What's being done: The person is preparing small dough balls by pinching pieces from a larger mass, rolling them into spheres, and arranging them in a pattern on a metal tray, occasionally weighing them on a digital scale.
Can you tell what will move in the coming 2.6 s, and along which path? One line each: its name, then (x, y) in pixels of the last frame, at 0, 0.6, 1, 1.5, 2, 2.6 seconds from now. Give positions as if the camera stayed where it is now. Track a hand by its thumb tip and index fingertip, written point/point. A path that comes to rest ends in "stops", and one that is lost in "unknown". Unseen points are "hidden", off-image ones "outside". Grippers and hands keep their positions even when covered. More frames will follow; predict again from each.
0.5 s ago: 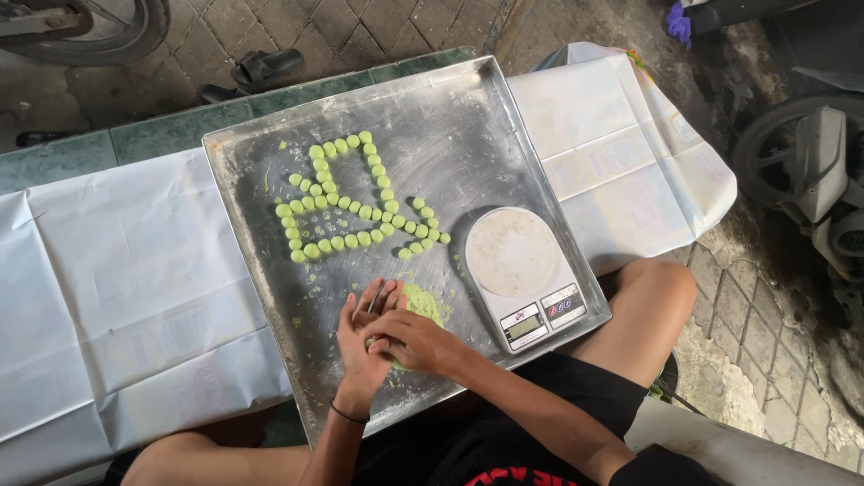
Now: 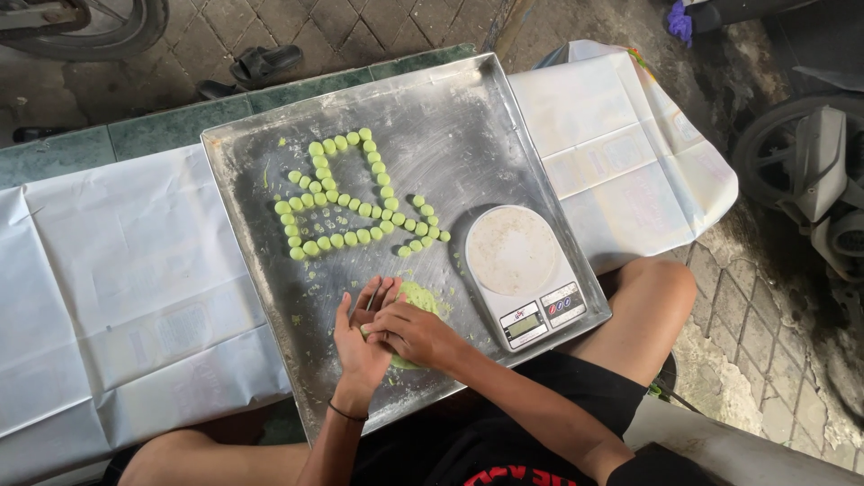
small green dough ball: (366, 329) (372, 328) (375, 314) (332, 292) (278, 163) (286, 168)
left hand: (346, 295)/(379, 279) (346, 297)/(382, 281) (354, 305)/(373, 281) (336, 287)/(344, 277) (282, 162)/(281, 155) (283, 166)/(286, 163)
right hand: (371, 335)/(372, 331) (371, 331)/(374, 324) (369, 343)/(362, 312) (373, 353)/(374, 307) stops

